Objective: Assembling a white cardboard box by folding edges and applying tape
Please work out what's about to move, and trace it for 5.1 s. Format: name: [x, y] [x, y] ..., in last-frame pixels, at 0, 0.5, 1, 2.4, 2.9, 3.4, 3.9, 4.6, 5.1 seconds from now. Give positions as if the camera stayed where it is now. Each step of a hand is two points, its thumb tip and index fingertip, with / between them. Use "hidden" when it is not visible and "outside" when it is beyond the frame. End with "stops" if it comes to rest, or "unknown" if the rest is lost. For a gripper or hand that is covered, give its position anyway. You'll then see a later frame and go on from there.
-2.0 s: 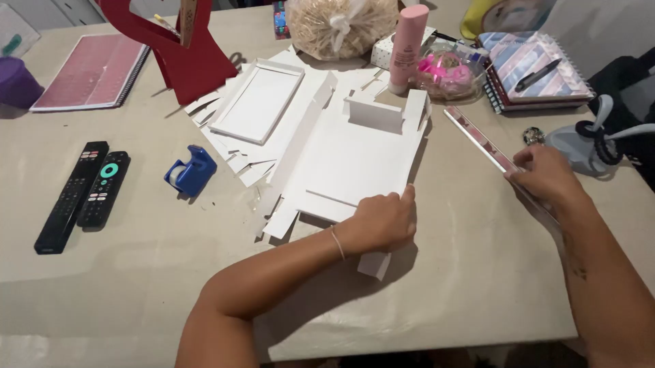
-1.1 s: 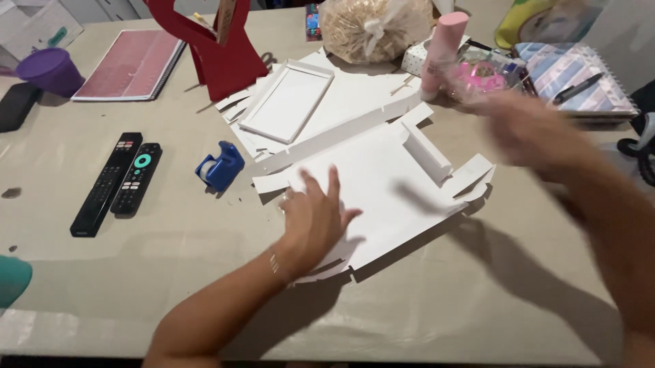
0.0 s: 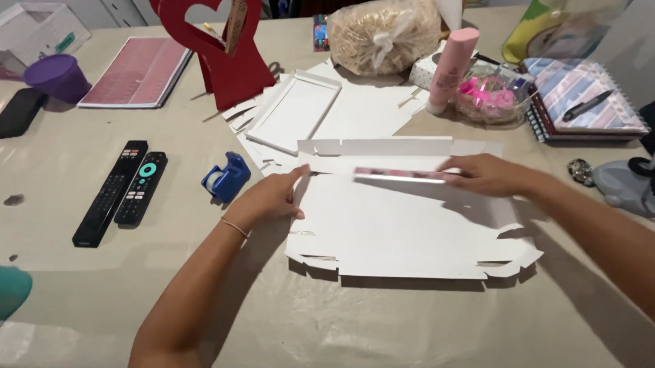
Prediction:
pink patterned ruler with silver back: [430, 176] [400, 187] [406, 184] [409, 180] [409, 182] [406, 183] [403, 183] [398, 184] hidden
left hand: [303, 222]/[309, 168] [399, 227]/[385, 192] [398, 235]/[386, 191] [405, 234]/[388, 187] [404, 236]/[388, 188] [404, 237]/[387, 187] [402, 236]/[386, 187] [401, 237]/[374, 216] [408, 227]/[385, 192]
right hand: [440, 179]/[436, 172] [435, 186]/[442, 164] [400, 163]/[394, 150] [410, 142]/[409, 144] [410, 143]/[410, 144] [407, 153]/[406, 151] [410, 175]/[390, 165] [344, 157]/[362, 173] [325, 170]/[346, 187]

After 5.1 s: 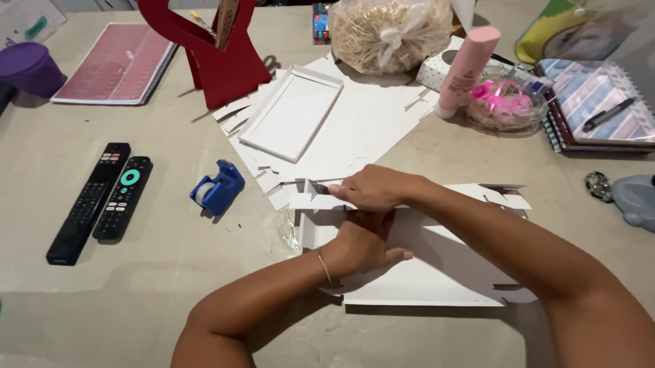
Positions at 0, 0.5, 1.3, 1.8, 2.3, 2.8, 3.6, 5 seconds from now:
large white cardboard box blank: [414, 243] [422, 247] [422, 248] [435, 243] [433, 228] [396, 198] [402, 207] [410, 204]
pink patterned ruler with silver back: hidden hidden hidden [419, 198] [384, 217] [389, 231] [390, 221] [409, 177]
left hand: [419, 249]/[392, 207] [413, 253]/[385, 223] [414, 251]/[388, 210] [408, 169]/[432, 148] [349, 215]/[343, 185] [447, 317]/[443, 322] [356, 152]/[357, 143] [396, 131]/[392, 129]
right hand: [329, 187]/[350, 201] [426, 164]/[425, 187] [355, 172]/[353, 174] [484, 339]/[458, 286] [492, 207]/[492, 180] [385, 140]/[374, 123] [454, 225]/[451, 208] [388, 232]/[404, 189]

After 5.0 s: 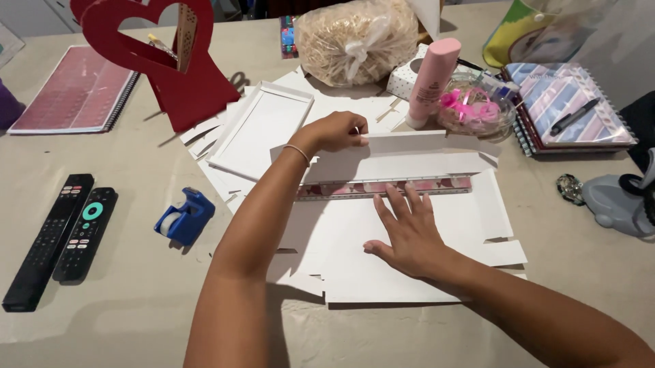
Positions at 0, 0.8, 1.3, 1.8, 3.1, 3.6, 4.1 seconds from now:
large white cardboard box blank: [384, 215] [382, 217] [388, 227] [392, 242] [392, 240] [388, 242] [394, 240]
left hand: [367, 141]/[362, 139] [369, 145]/[364, 142] [370, 152]/[368, 152] [370, 190]/[371, 183] [371, 217]/[372, 188] [370, 220]/[372, 185] [357, 242]/[334, 188]
right hand: [363, 246]/[378, 200] [364, 245]/[378, 200] [363, 244]/[378, 198] [364, 249]/[389, 221] [374, 226]/[372, 189] [371, 231]/[378, 179] [427, 224]/[439, 177]

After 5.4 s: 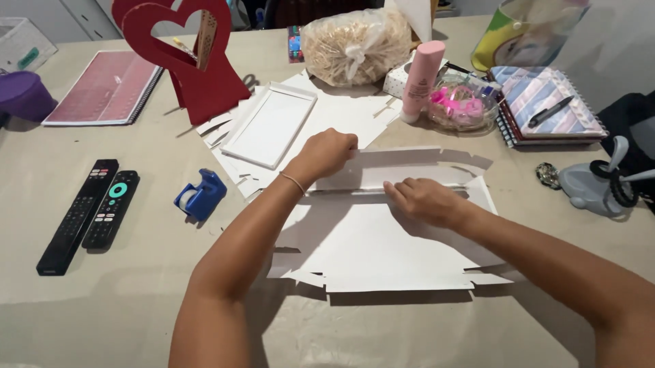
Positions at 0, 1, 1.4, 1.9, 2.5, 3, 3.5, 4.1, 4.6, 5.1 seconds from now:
large white cardboard box blank: [389, 227] [390, 253] [390, 267] [387, 264] [396, 233] [381, 216] [374, 225] [376, 226] [378, 227] [382, 224]
pink patterned ruler with silver back: [381, 191] [380, 143] stops
left hand: [350, 156]/[353, 150] [349, 198]/[360, 187] [375, 252]/[373, 204] [357, 254]/[342, 206] [354, 177]/[354, 165] [339, 203]/[324, 182] [353, 215]/[334, 184] [355, 218]/[328, 181] [341, 198]/[307, 165] [317, 158]/[325, 141]
right hand: [400, 197]/[386, 184] [400, 199]/[389, 188] [376, 259]/[386, 213] [392, 260]/[407, 209] [456, 176]/[465, 131] [438, 194]/[453, 189] [392, 211]/[414, 186] [390, 213]/[416, 185] [414, 181]/[439, 158] [424, 159]/[420, 136]

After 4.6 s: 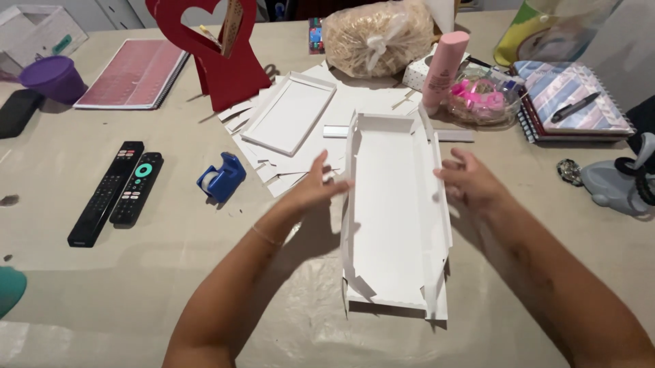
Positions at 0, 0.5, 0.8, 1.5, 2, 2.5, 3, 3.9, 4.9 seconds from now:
large white cardboard box blank: [392, 215] [395, 215] [390, 227] [393, 228] [403, 239] [421, 241] [423, 250] [436, 255] [437, 252]
left hand: [357, 184]/[324, 152] [333, 148]/[340, 131] [325, 157]/[339, 136] [339, 156]/[346, 139] [358, 156]/[358, 148] [368, 142]/[369, 144] [383, 142]/[381, 140] [385, 144]/[387, 144] [384, 157]/[391, 139]
right hand: [430, 171]/[456, 151] [439, 152]/[436, 129] [439, 163]/[435, 141] [400, 135]/[399, 131] [390, 138]/[387, 134] [457, 150]/[466, 120] [458, 174]/[452, 165] [419, 166]/[415, 159] [406, 159]/[409, 153]

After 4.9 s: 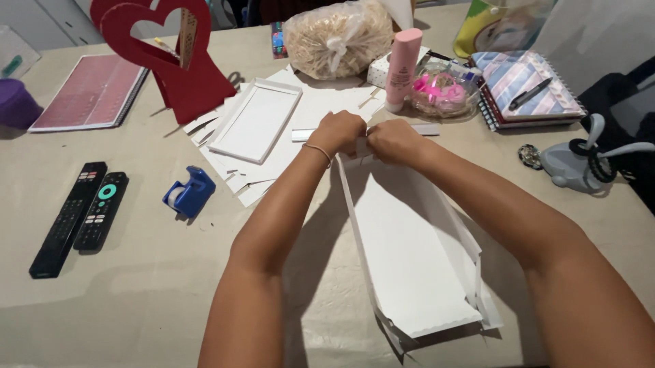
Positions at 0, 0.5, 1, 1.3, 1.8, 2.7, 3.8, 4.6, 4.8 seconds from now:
large white cardboard box blank: [414, 245] [421, 248] [428, 246] [424, 244] [424, 234] [408, 233] [408, 233] [431, 244] [435, 245]
blue tape dispenser: [189, 192] [189, 192] [189, 192] [189, 192] [189, 191] [271, 192] [262, 191] [257, 194] [257, 194]
left hand: [354, 156]/[360, 138] [346, 160]/[350, 156] [351, 172]/[354, 164] [350, 140]/[349, 136] [209, 192]/[166, 148] [259, 213]/[258, 182] [263, 211]/[248, 183] [339, 163]/[339, 164] [349, 160]/[349, 163]
right hand: [377, 157]/[379, 150] [376, 155]/[378, 154] [371, 163]/[373, 161] [371, 157]/[370, 153] [336, 137]/[331, 124] [277, 189]/[279, 188] [284, 149]/[278, 145] [395, 158]/[372, 113] [397, 164]/[374, 115]

